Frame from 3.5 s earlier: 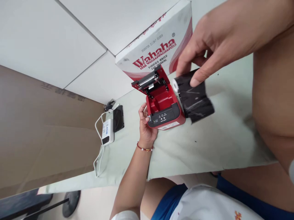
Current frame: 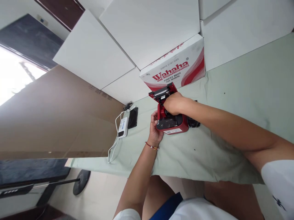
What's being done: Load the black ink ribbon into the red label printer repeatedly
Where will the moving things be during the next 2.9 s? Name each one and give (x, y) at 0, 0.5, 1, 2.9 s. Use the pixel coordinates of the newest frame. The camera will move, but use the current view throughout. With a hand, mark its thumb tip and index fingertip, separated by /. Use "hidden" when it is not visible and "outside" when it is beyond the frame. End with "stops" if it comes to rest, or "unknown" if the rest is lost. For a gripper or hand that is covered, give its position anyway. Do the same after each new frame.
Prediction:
black ink ribbon roll: hidden (195, 104) (204, 101) (191, 93)
black ink ribbon roll: (194, 122) (194, 122) (194, 122) (171, 122)
left hand: (158, 119)/(157, 112) (157, 120)/(157, 115) (157, 121)/(157, 115) (171, 134)/(172, 126)

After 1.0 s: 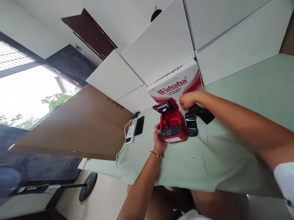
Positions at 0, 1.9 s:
black ink ribbon roll: (202, 112) (189, 105)
black ink ribbon roll: (192, 125) (173, 131)
left hand: (159, 128)/(160, 123) (171, 141)/(172, 133)
right hand: (188, 112)/(186, 113) (171, 124)/(173, 125)

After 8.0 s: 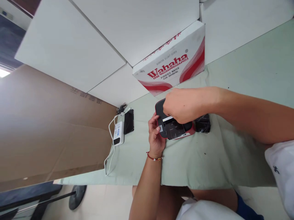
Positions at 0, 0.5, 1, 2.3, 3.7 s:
red label printer: (175, 121) (176, 120) (175, 119) (173, 116) (168, 113)
black ink ribbon roll: (174, 129) (174, 129) (176, 122) (218, 100) (230, 115)
black ink ribbon roll: (203, 123) (203, 123) (203, 123) (203, 123) (195, 142)
left hand: (158, 126)/(156, 116) (162, 124)/(149, 111) (162, 124)/(157, 112) stops
right hand: (176, 114)/(178, 117) (159, 100)/(159, 107) (175, 110)/(174, 111) (190, 91)/(200, 88) (180, 131)/(176, 128)

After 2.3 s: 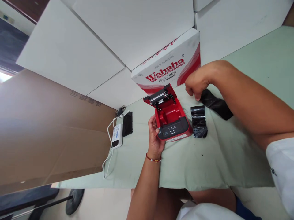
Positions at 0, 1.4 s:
black ink ribbon roll: (214, 103) (221, 119)
black ink ribbon roll: (199, 121) (191, 144)
right hand: (188, 94)/(197, 92) (176, 134)/(172, 131)

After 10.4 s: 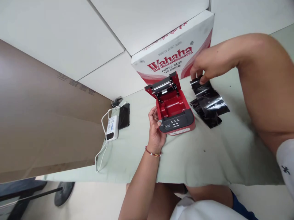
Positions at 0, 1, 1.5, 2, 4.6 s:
black ink ribbon roll: (207, 97) (222, 106) stops
black ink ribbon roll: (208, 117) (193, 127) (173, 114) (174, 116) hidden
left hand: (161, 120)/(156, 108) (161, 121)/(156, 108) (165, 130)/(162, 115) (170, 133)/(174, 126) (162, 120)/(155, 108)
right hand: (198, 79)/(202, 81) (186, 109)/(181, 106) (177, 108)/(177, 108) (164, 90)/(164, 86) unknown

